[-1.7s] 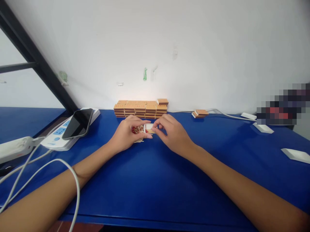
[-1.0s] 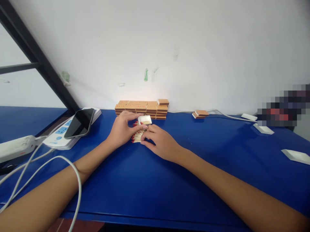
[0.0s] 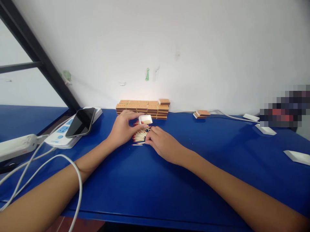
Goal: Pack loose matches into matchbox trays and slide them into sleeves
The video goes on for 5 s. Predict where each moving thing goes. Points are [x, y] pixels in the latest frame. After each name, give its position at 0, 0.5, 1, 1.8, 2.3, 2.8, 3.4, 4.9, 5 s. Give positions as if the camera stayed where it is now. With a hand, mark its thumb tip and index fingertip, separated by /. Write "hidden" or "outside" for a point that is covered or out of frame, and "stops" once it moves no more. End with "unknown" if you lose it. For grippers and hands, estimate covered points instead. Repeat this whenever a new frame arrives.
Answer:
white matchbox tray: [146, 119] [149, 125] [148, 123] [145, 118] [144, 120] [152, 129] [146, 119] [151, 127] [150, 126]
red-tipped match: hidden hidden hidden [145, 135] [153, 125] [154, 129] hidden hidden hidden
red-tipped match: hidden hidden hidden hidden hidden hidden [148, 134] [153, 129] [153, 129]
left hand: [147, 125]/[145, 115] [151, 132]/[150, 120] [151, 129]/[150, 118] [146, 124]/[145, 114] [147, 127]/[145, 116] [154, 137]/[154, 124] [148, 124]/[145, 115] [154, 134]/[152, 123] [154, 133]/[152, 122]
right hand: [147, 140]/[148, 144] [158, 125]/[158, 128] [157, 126]/[156, 128] [150, 136]/[152, 139] [159, 128]/[161, 130] [158, 129]/[159, 128] [153, 135]/[154, 137] [156, 130]/[160, 131] [155, 131]/[160, 134]

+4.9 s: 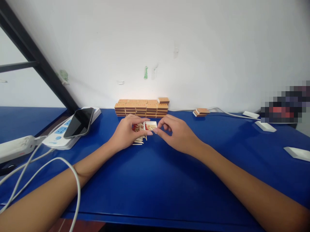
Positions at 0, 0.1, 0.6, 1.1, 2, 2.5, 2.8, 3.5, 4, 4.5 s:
white matchbox tray: [150, 126] [150, 125] [146, 120] [141, 115] [142, 117] stops
red-tipped match: [137, 144] [137, 144] [137, 144] [137, 144] [136, 147] [137, 147] [147, 133] hidden hidden hidden
red-tipped match: hidden hidden hidden hidden hidden hidden hidden hidden [146, 135] [153, 133]
left hand: [153, 133]/[152, 122] [153, 132]/[151, 121] [150, 128]/[148, 117] [144, 120]/[142, 111] [145, 123]/[142, 113] stops
right hand: [156, 129]/[160, 131] [154, 131]/[160, 133] [156, 131]/[158, 135] [139, 145]/[141, 147] [142, 144]/[144, 146] [142, 145]/[143, 147] [151, 131]/[152, 134] [149, 135]/[151, 136] [150, 136]/[151, 138] [159, 131]/[159, 134]

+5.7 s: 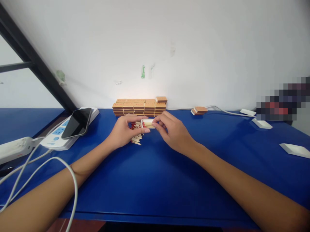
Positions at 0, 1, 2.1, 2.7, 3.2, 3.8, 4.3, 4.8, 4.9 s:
white matchbox tray: [148, 123] [143, 116] [148, 126] [141, 115] [141, 115] [141, 116] [145, 122] [147, 122] [145, 120]
red-tipped match: hidden hidden hidden hidden [147, 130] [145, 130] [150, 121] [149, 121] hidden
left hand: [150, 130]/[149, 118] [145, 122]/[143, 112] [150, 133]/[149, 121] [143, 120]/[140, 111] [143, 120]/[141, 111] [143, 121]/[141, 112] [147, 129]/[146, 117] [149, 130]/[147, 118] [147, 127]/[145, 115]
right hand: [155, 124]/[154, 126] [146, 131]/[147, 133] [154, 122]/[153, 126] [149, 128]/[150, 129] [151, 129]/[151, 131] [149, 129]/[150, 132] [156, 119]/[156, 123] stops

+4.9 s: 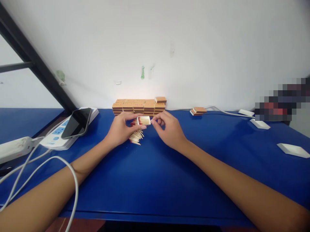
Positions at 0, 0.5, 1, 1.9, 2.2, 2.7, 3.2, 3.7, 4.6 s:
white matchbox tray: [144, 121] [141, 116] [141, 116] [143, 121] [148, 126] [142, 117] [141, 116] [142, 119] [141, 116]
red-tipped match: hidden hidden hidden hidden hidden hidden [136, 142] [145, 127] hidden
left hand: [146, 127]/[144, 115] [142, 122]/[140, 111] [142, 122]/[140, 112] [145, 127]/[143, 116] [150, 134]/[149, 121] [145, 122]/[142, 114] [143, 122]/[140, 113] [144, 125]/[142, 115] [144, 120]/[141, 112]
right hand: [153, 121]/[154, 124] [143, 136]/[146, 138] [144, 137]/[145, 139] [155, 123]/[155, 126] [155, 124]/[154, 125] [151, 128]/[151, 131] [140, 142]/[142, 146] [150, 127]/[151, 131] [142, 138]/[144, 138]

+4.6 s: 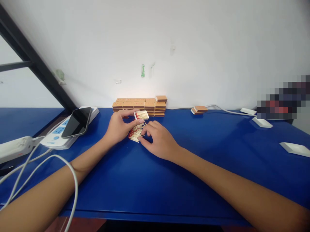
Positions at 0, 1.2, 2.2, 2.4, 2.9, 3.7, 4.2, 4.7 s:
white matchbox tray: [141, 115] [141, 115] [141, 115] [141, 116] [147, 122] [141, 116] stops
red-tipped match: hidden [133, 143] [132, 147] [141, 141] [153, 120] hidden hidden hidden
left hand: [144, 119]/[141, 111] [144, 120]/[141, 111] [144, 120]/[140, 111] [143, 121]/[140, 112] [149, 128]/[147, 116] [144, 120]/[141, 111] stops
right hand: [142, 137]/[144, 137] [147, 130]/[146, 135] [140, 144]/[141, 147] [149, 139]/[149, 142] [159, 119]/[160, 122] [147, 136]/[145, 137] [144, 137]/[144, 139] [144, 136]/[145, 140]

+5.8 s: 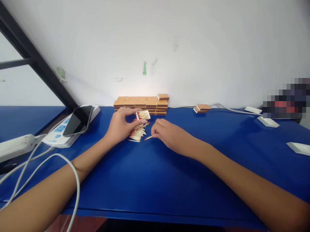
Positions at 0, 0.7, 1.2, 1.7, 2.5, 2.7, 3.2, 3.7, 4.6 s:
white matchbox tray: [143, 115] [153, 125] [152, 124] [154, 125] [152, 125] [152, 124] [152, 125] [144, 112] [143, 115]
red-tipped match: [149, 138] [154, 123] hidden hidden hidden hidden hidden hidden hidden
left hand: [145, 121]/[143, 111] [156, 133]/[153, 119] [156, 131]/[153, 118] [157, 133]/[154, 120] [157, 132]/[155, 122] [156, 132]/[154, 119] [156, 132]/[154, 120] [148, 116]/[144, 108] [146, 120]/[142, 111]
right hand: [153, 133]/[154, 137] [159, 121]/[158, 124] [159, 121]/[159, 123] [159, 121]/[158, 123] [159, 123]/[150, 125] [157, 125]/[157, 126] [158, 124]/[159, 126] [140, 140]/[142, 139] [160, 129]/[161, 132]

